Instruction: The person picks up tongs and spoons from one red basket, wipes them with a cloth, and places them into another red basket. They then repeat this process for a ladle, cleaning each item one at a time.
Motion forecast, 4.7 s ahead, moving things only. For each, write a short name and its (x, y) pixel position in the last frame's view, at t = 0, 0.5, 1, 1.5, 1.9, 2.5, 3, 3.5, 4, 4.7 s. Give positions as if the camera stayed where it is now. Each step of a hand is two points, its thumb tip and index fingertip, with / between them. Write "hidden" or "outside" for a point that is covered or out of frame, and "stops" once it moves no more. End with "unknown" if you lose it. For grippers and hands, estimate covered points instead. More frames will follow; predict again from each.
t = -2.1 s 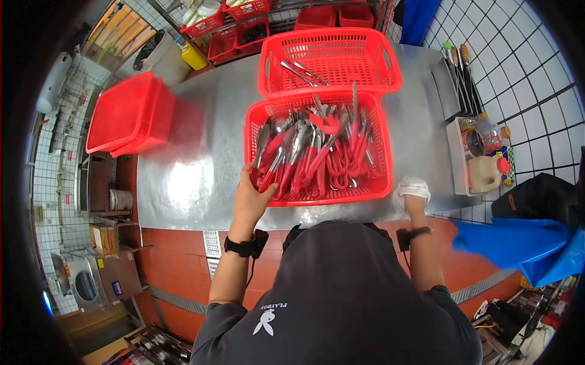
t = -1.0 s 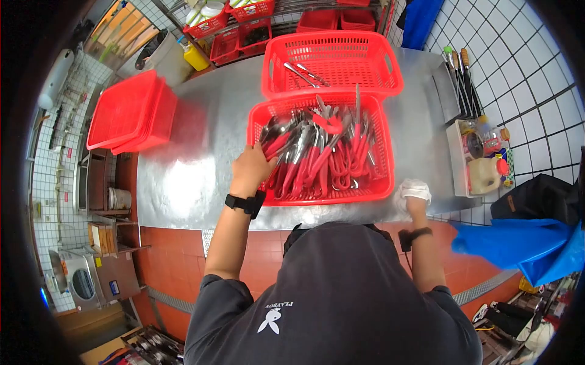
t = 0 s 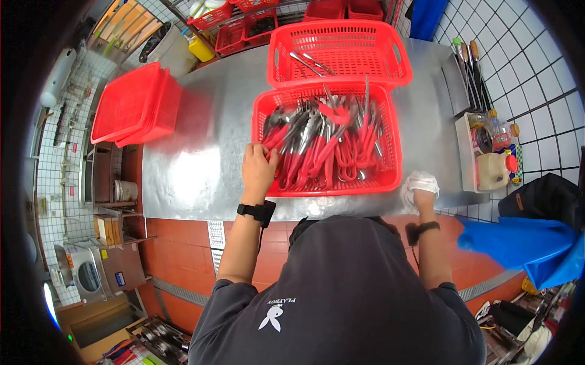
white cloth: (420, 187) (421, 187) (420, 187) (421, 181) (420, 183) (422, 176) (419, 184) (419, 184) (420, 183) (367, 203)
red-handled steel tongs: hidden hidden hidden hidden hidden (314, 65) (254, 41) (251, 145) (331, 200) (348, 191)
left hand: (274, 151)/(264, 151) (274, 149)/(260, 139) (275, 150)/(265, 146) (276, 144)/(263, 141) (314, 55)/(316, 48) (311, 56)/(311, 53) (257, 30)/(248, 28) (260, 135)/(255, 133) (316, 222)/(324, 201) (341, 237)/(338, 191)
right hand: (410, 182)/(410, 180) (412, 180)/(412, 177) (412, 180)/(413, 178) (413, 174)/(416, 176) (438, 178)/(417, 172) (438, 173)/(423, 168) (434, 179)/(422, 172) (409, 177)/(421, 171) (419, 172)/(419, 167) (348, 209)/(348, 198)

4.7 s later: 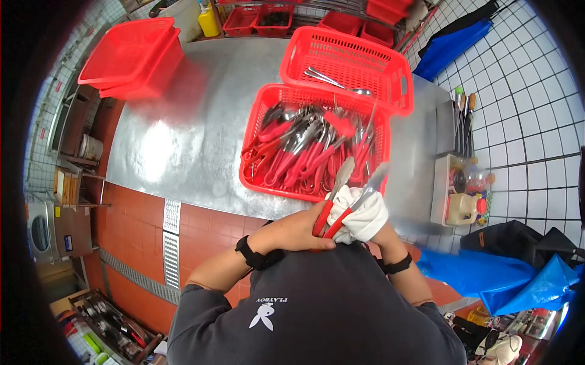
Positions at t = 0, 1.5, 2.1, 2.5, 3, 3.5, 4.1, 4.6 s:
white cloth: (359, 215) (357, 211) (417, 209) (399, 210) (398, 208) (398, 208) (398, 207) (399, 203)
red-handled steel tongs: (346, 201) (368, 219) (323, 205) (348, 193) (371, 170) (371, 173) (372, 159) (372, 159)
long steel serving spoon: (334, 84) (334, 84) (334, 84) (334, 84) (334, 84) (334, 84) (334, 84) (352, 88)
steel ladle: (339, 84) (339, 84) (339, 84) (339, 84) (339, 84) (339, 84) (339, 84) (351, 91)
left hand: (332, 244)/(333, 199) (325, 248)/(337, 221) (292, 232)/(293, 204) (326, 218)/(313, 202) (363, 189)/(339, 192) (355, 206)/(348, 186) (350, 201)/(343, 181) (360, 75)/(358, 71)
right hand: (340, 218)/(341, 207) (357, 216)/(356, 210) (423, 201)/(423, 197) (404, 203)/(410, 197) (408, 201)/(404, 197) (408, 201)/(403, 196) (408, 196)/(400, 195) (413, 192)/(405, 190)

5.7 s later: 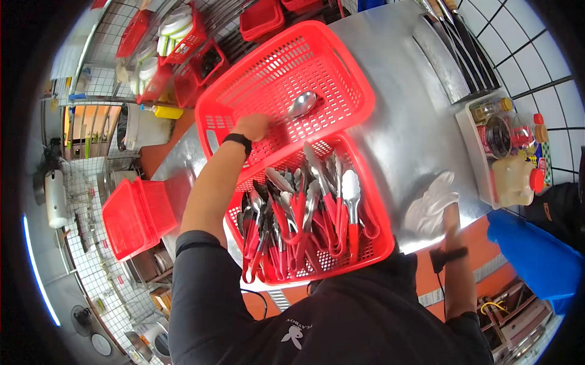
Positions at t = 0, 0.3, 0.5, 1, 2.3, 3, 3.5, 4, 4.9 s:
white cloth: (431, 206) (430, 204) (429, 206) (433, 215) (326, 311) (354, 297) (313, 310) (288, 299) (328, 289)
long steel serving spoon: (289, 114) (271, 105) (243, 110) (248, 187) (360, 242) (346, 268) (338, 253) (291, 252) (269, 241)
steel ladle: (292, 116) (275, 112) (252, 121) (262, 191) (367, 237) (355, 262) (347, 246) (318, 280) (319, 266)
left hand: (265, 130)/(262, 127) (244, 131)/(237, 129) (227, 156)/(221, 155) (251, 264)/(251, 261) (316, 321)/(318, 308) (300, 327)/(304, 316) (307, 320)/(305, 305) (306, 329)/(299, 314) (313, 328)/(307, 317)
right hand: (446, 188)/(435, 186) (445, 193)/(435, 189) (445, 192)/(434, 188) (455, 195)/(442, 187) (318, 305)/(313, 301) (343, 288)/(341, 277) (301, 301)/(299, 299) (264, 288)/(268, 292) (316, 270)/(310, 266)

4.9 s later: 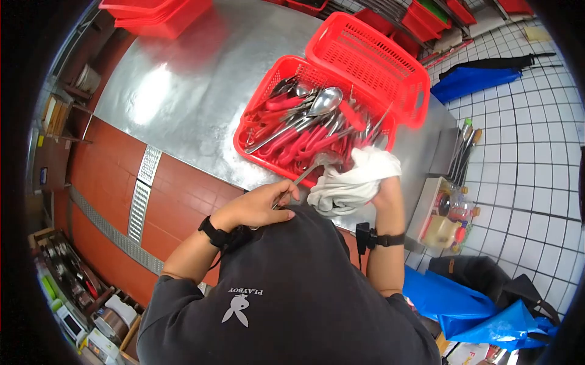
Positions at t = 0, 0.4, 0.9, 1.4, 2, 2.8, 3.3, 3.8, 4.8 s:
white cloth: (355, 181) (371, 203) (362, 197) (374, 201) (352, 187) (369, 207) (342, 213) (365, 208) (376, 216)
steel ladle: (303, 175) (350, 186) (357, 193) (346, 206) (366, 185) (318, 208) (305, 204) (291, 149) (288, 95)
left hand: (291, 219)/(296, 201) (312, 224)/(331, 192) (310, 206)/(309, 206) (293, 207)/(289, 202) (326, 196)/(324, 188) (266, 200)/(255, 189) (271, 192)/(259, 178) (250, 161)/(239, 158) (242, 100)/(248, 93)
right hand: (375, 155)/(367, 151) (398, 188)/(385, 179) (399, 184)/(390, 176) (396, 186)/(388, 182) (370, 171)/(360, 165) (364, 197)/(357, 193) (332, 206)/(332, 202) (383, 197)/(377, 195) (406, 212)/(403, 205)

